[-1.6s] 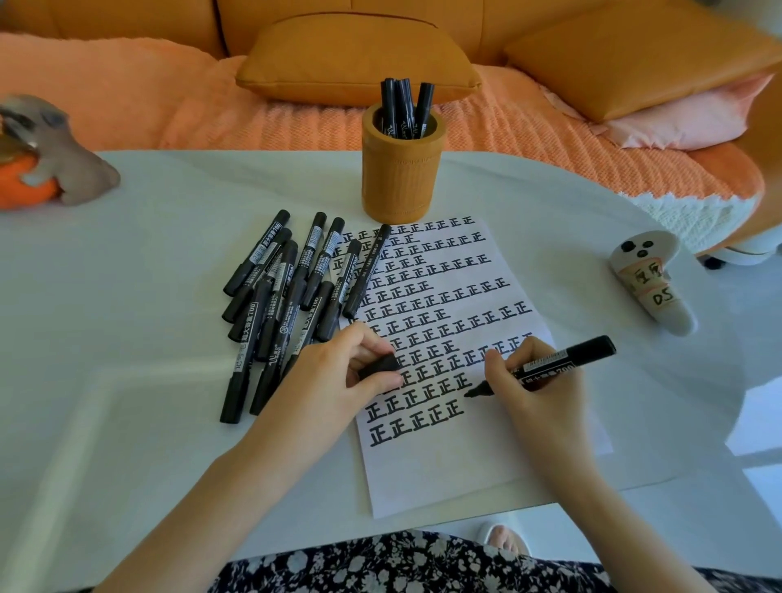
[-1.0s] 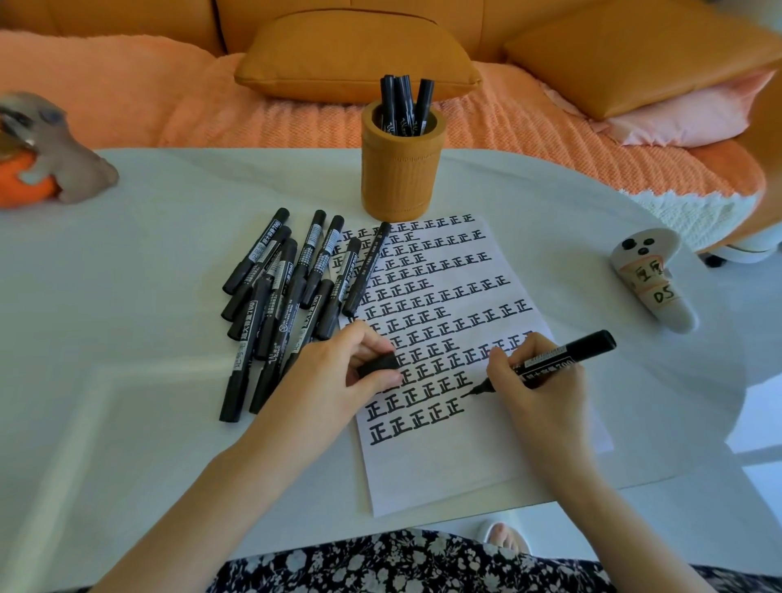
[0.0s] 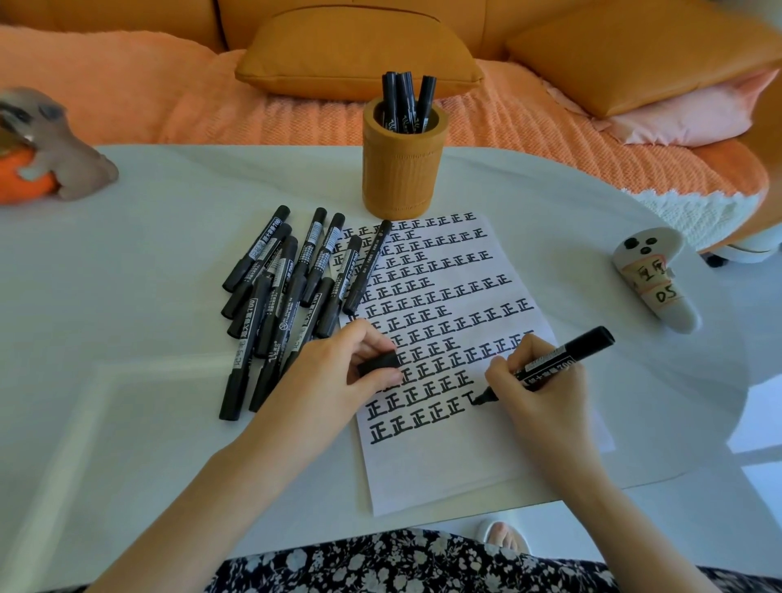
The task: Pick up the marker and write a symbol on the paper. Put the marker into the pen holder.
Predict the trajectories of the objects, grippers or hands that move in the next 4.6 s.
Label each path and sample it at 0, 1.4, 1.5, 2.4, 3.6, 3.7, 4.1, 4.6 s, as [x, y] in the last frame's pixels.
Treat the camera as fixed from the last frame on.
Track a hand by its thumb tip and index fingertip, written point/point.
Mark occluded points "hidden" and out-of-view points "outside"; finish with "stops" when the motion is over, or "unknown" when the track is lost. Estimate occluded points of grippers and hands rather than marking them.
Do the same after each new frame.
black marker: [546, 364] [544, 366] [544, 366] [550, 364] [524, 332] [515, 334] [478, 336] [472, 320]
left hand: [406, 371]/[401, 346] [406, 373]/[403, 350] [406, 372]/[402, 350] [407, 372]/[400, 348] [430, 370]/[426, 343] [430, 370]/[423, 344] [441, 375]/[431, 352] [437, 357]/[431, 345]
right hand: [492, 362]/[519, 387] [490, 362]/[518, 389] [490, 363]/[519, 390] [497, 361]/[526, 387] [488, 302]/[510, 340] [475, 301]/[508, 344] [446, 307]/[475, 344] [445, 306]/[464, 328]

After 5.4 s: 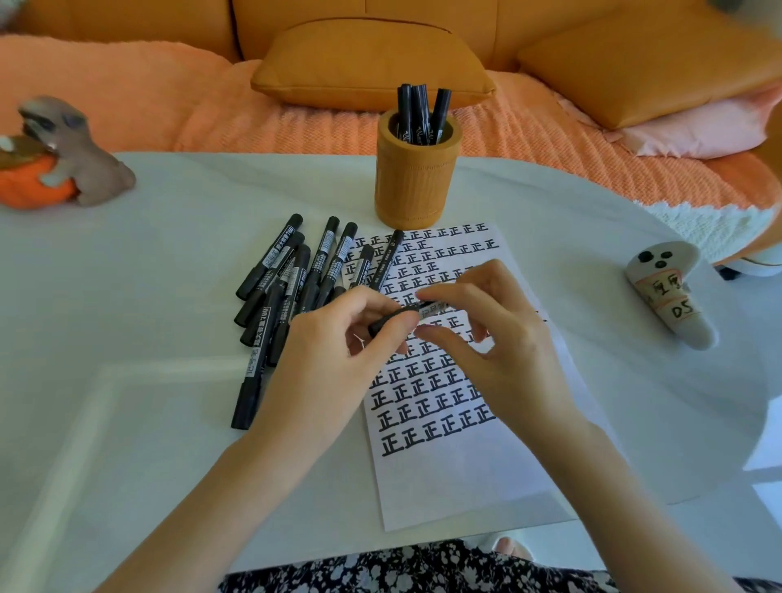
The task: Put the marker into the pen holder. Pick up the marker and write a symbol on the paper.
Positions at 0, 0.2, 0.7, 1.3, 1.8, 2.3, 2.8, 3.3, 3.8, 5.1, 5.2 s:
black marker: [430, 309] [427, 297] [461, 91] [440, 78] [434, 116] stops
black marker: [382, 269] [382, 269] [382, 269] [382, 269] [382, 269] [382, 269] [397, 286] [435, 286] [458, 303] [591, 368] [592, 372]
left hand: [415, 318]/[414, 320] [406, 291]/[410, 318] [392, 310]/[395, 308] [385, 306]/[395, 302] [383, 305]/[392, 300] [365, 301]/[376, 293] [365, 310]/[376, 300] [418, 336]/[417, 318] [431, 328]/[439, 340] [429, 385]/[439, 362] [430, 384]/[440, 362]
right hand: [423, 318]/[426, 291] [424, 302]/[431, 288] [451, 87]/[457, 94] [436, 85]/[469, 12] [430, 115]/[447, 68] [380, 240]/[400, 254] [379, 272]/[406, 274] [422, 293]/[422, 298] [428, 300]/[426, 317] [518, 349]/[530, 387] [524, 349]/[532, 389]

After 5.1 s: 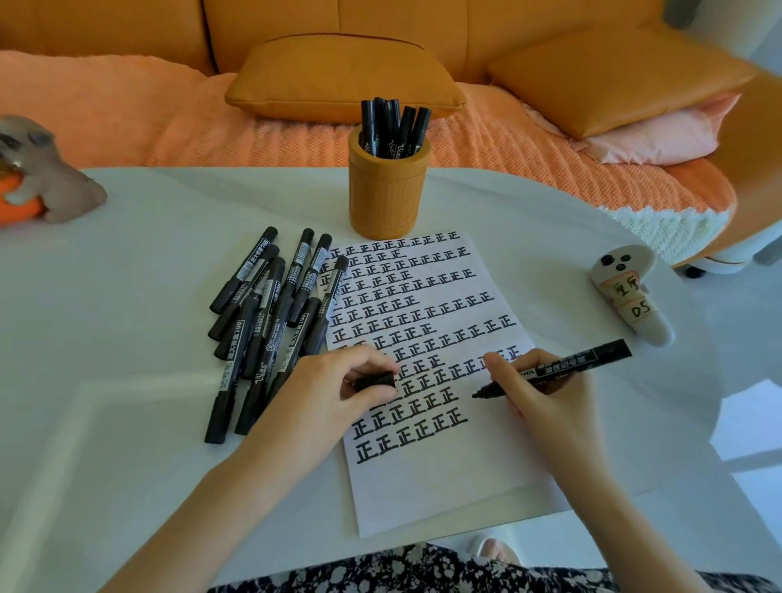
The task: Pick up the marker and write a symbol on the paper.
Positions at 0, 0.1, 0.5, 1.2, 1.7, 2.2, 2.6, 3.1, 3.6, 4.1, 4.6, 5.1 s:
black marker: [556, 369] [558, 373] [550, 378] [543, 380] [548, 379] [547, 379] [550, 379] [549, 379] [542, 381] [546, 381] [549, 380] [557, 375]
right hand: [487, 353]/[500, 390] [492, 353]/[501, 391] [488, 359]/[499, 399] [480, 362]/[494, 399] [492, 363]/[509, 403] [489, 372]/[514, 406] [492, 370]/[511, 403] [493, 366]/[506, 404] [484, 368]/[502, 405] [487, 373]/[512, 406] [493, 376]/[513, 405] [501, 371]/[522, 404]

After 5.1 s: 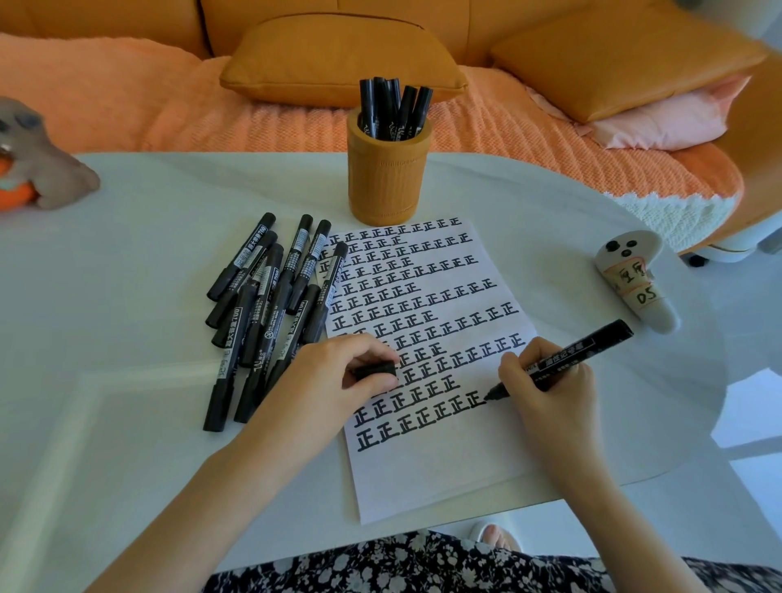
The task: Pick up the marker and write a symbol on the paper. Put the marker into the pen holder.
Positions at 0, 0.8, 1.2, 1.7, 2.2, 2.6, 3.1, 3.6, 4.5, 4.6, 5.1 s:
black marker: [561, 361] [497, 326] [472, 330] [468, 330] [448, 319] [407, 304] [405, 244] [420, 59] [399, 108] stops
left hand: [401, 380]/[409, 358] [427, 373]/[417, 347] [434, 370]/[423, 350] [432, 366]/[422, 348] [416, 339]/[419, 320] [391, 314]/[394, 297] [392, 305]/[386, 285] [357, 300]/[364, 287] [330, 311]/[333, 293] [333, 314]/[330, 291] [339, 322]/[325, 289]
right hand: [503, 358]/[525, 391] [462, 299]/[488, 337] [446, 309]/[462, 350] [441, 314]/[460, 353] [440, 283]/[443, 365] [419, 310]/[434, 301] [401, 267]/[412, 255] [421, 50]/[427, 57] [381, 124]/[410, 126] [384, 111]/[406, 134] [418, 267]/[418, 301]

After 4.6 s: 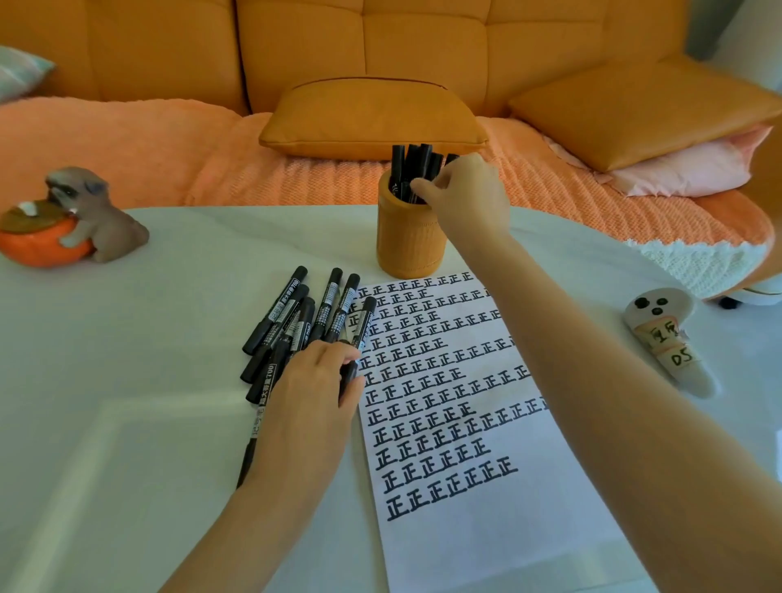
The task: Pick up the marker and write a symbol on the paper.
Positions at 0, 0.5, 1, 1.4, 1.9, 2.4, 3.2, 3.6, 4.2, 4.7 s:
black marker with 700 label: [358, 341] [362, 348] [436, 373] [447, 381] [463, 391] [465, 399] [533, 388] [606, 429] [613, 444] [605, 445]
left hand: [363, 373]/[360, 349] [368, 380]/[355, 347] [406, 391]/[416, 363] [423, 394]/[427, 369] [435, 399]/[436, 381] [445, 406]/[449, 392] [443, 412]/[443, 376] [433, 429]/[427, 391] [431, 434]/[429, 411] [431, 433]/[429, 411]
right hand: [414, 178]/[435, 197] [448, 331]/[447, 363] [444, 350]/[432, 371] [447, 366]/[426, 372] [435, 377]/[424, 387] [446, 380]/[433, 397] [501, 370]/[510, 381] [553, 395]/[546, 397] [541, 406]/[551, 447] [533, 406]/[539, 444]

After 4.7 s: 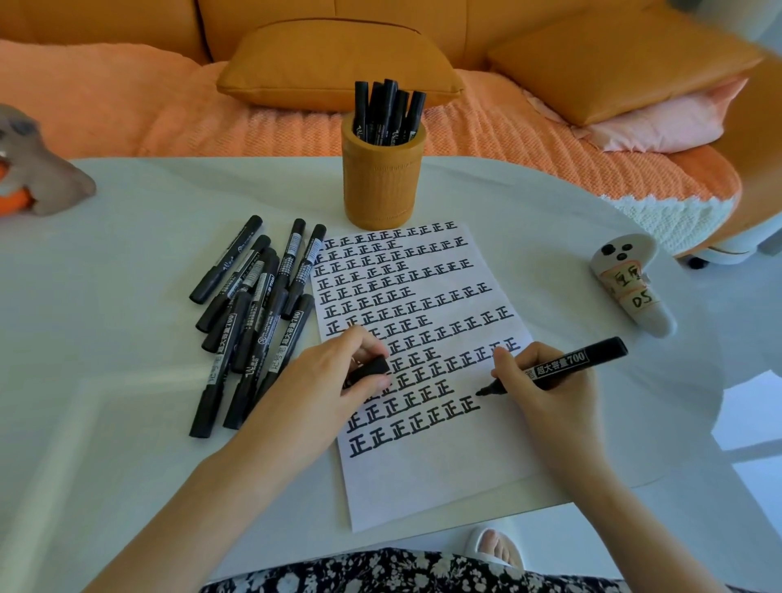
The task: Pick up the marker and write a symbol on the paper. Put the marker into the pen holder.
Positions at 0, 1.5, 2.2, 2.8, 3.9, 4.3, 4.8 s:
black marker with 700 label: [555, 367] [559, 366] [554, 367] [561, 366] [569, 363] [540, 332] [479, 331]
left hand: [394, 374]/[393, 353] [393, 376]/[391, 356] [394, 374]/[393, 356] [392, 376]/[393, 356] [393, 375]/[394, 356] [410, 371]/[409, 338] [427, 377]/[416, 352]
right hand: [496, 346]/[501, 381] [500, 350]/[509, 385] [498, 348]/[502, 385] [499, 358]/[510, 389] [511, 354]/[521, 385] [499, 298]/[484, 335] [441, 309]/[463, 343]

